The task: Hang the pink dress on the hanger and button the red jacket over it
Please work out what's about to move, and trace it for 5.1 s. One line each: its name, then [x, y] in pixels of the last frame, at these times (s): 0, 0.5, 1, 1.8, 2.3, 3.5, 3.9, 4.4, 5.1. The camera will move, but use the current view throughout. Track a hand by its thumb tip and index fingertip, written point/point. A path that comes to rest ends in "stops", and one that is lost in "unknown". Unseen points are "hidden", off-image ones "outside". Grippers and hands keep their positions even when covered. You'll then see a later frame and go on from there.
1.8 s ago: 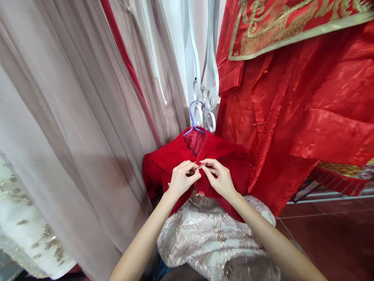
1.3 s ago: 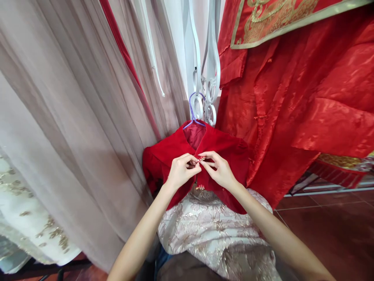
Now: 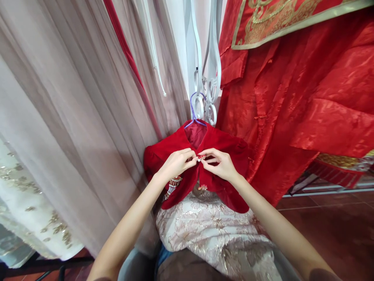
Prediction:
left hand: [197, 160]/[194, 164] [193, 171]/[197, 169] [201, 187]/[204, 185] [177, 178]/[174, 179] [176, 179]/[174, 178] [177, 180]/[175, 177] [176, 183]/[173, 180] [184, 193]/[184, 194] [176, 192]/[178, 189]
right hand: [202, 163]/[200, 156] [202, 176]/[205, 173] [204, 186]/[209, 182] [203, 205]/[201, 200] [182, 183]/[181, 180] [180, 177]/[176, 174] [180, 180]/[176, 173] [196, 201]/[197, 196] [203, 212]/[197, 202]

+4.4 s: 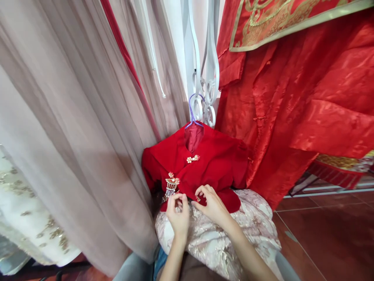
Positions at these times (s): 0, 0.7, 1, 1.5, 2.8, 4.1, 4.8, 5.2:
left hand: [183, 195]/[183, 196] [175, 194]/[177, 191] [173, 195]/[172, 191] [178, 199]/[177, 198] [182, 204]/[181, 202] [187, 206]/[187, 206] [134, 201]/[137, 200] [180, 203]/[179, 203]
right hand: [196, 203]/[196, 198] [202, 215]/[196, 204] [198, 208]/[196, 206] [196, 207]/[193, 203] [184, 204]/[186, 201] [191, 205]/[186, 201] [234, 178]/[231, 179] [205, 192]/[200, 193]

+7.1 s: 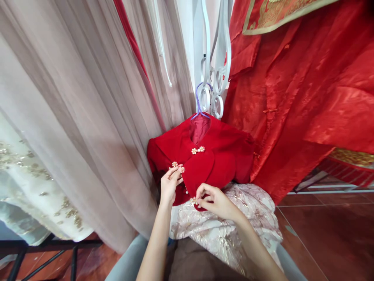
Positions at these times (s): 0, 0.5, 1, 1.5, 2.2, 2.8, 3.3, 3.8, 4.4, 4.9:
red velvet jacket: [200, 158] [201, 157] [203, 157] [203, 158] [202, 142] [203, 141] [208, 144] [208, 146] [206, 150] [206, 150]
pink brocade dress: [221, 223] [221, 223] [221, 223] [221, 223] [221, 223] [221, 223] [221, 223] [214, 202] stops
left hand: [182, 168]/[181, 167] [195, 158]/[195, 151] [203, 153]/[203, 152] [193, 148]/[196, 138] [167, 146]/[157, 132] [155, 142]/[153, 131] [147, 137]/[153, 139] unknown
right hand: [195, 202]/[198, 200] [202, 202]/[204, 202] [204, 200]/[206, 200] [212, 170]/[211, 161] [221, 151]/[238, 134] [231, 135]/[236, 130] [242, 125]/[242, 123] [242, 132]/[241, 138] [243, 133]/[242, 132] [262, 146]/[261, 145]

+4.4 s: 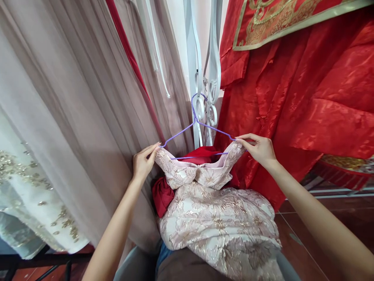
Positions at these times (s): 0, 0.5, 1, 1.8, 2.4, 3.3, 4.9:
red velvet jacket: [198, 158] [198, 158] [198, 158] [198, 158] [198, 158] [198, 158] [190, 159]
left hand: [158, 149]/[161, 144] [150, 161]/[152, 160] [169, 163]/[168, 162] [170, 148]/[173, 149] [172, 149]/[174, 150] [143, 157]/[146, 157] [153, 152]/[156, 153]
right hand: [238, 140]/[236, 139] [257, 152]/[256, 151] [264, 153]/[262, 153] [262, 147]/[261, 147] [248, 134]/[248, 134] [233, 137]/[231, 139] [223, 156]/[221, 156]

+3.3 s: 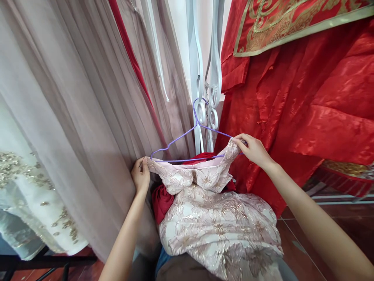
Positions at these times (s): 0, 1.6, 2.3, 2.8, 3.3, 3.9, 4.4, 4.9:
red velvet jacket: [199, 160] [190, 162] [188, 161] [195, 154] [200, 151] [205, 155] [195, 154] [199, 153]
left hand: [145, 159]/[147, 159] [155, 154]/[157, 155] [153, 154]/[156, 153] [153, 138]/[154, 142] [161, 158]/[158, 155] [159, 160]/[154, 156] [147, 150]/[143, 138] [168, 173]/[174, 167]
right hand: [234, 140]/[232, 142] [224, 159]/[222, 159] unknown

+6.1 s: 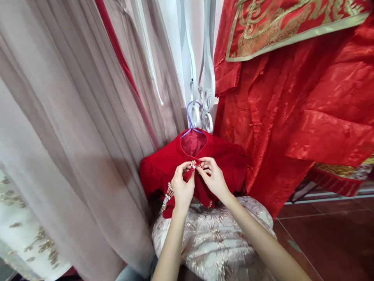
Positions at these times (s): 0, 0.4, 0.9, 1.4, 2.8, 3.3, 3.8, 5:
left hand: [193, 172]/[192, 165] [192, 177]/[191, 172] [195, 178]/[195, 174] [200, 180]/[198, 174] [203, 174]/[204, 174] [201, 173]/[203, 173] [200, 172]/[202, 171] [196, 172]/[203, 179]
right hand: [198, 168]/[199, 163] [203, 173]/[202, 170] [203, 174]/[200, 172] [204, 174]/[200, 171] [208, 170]/[201, 163] [206, 169]/[200, 163] [205, 168]/[199, 163] [211, 189]/[214, 192]

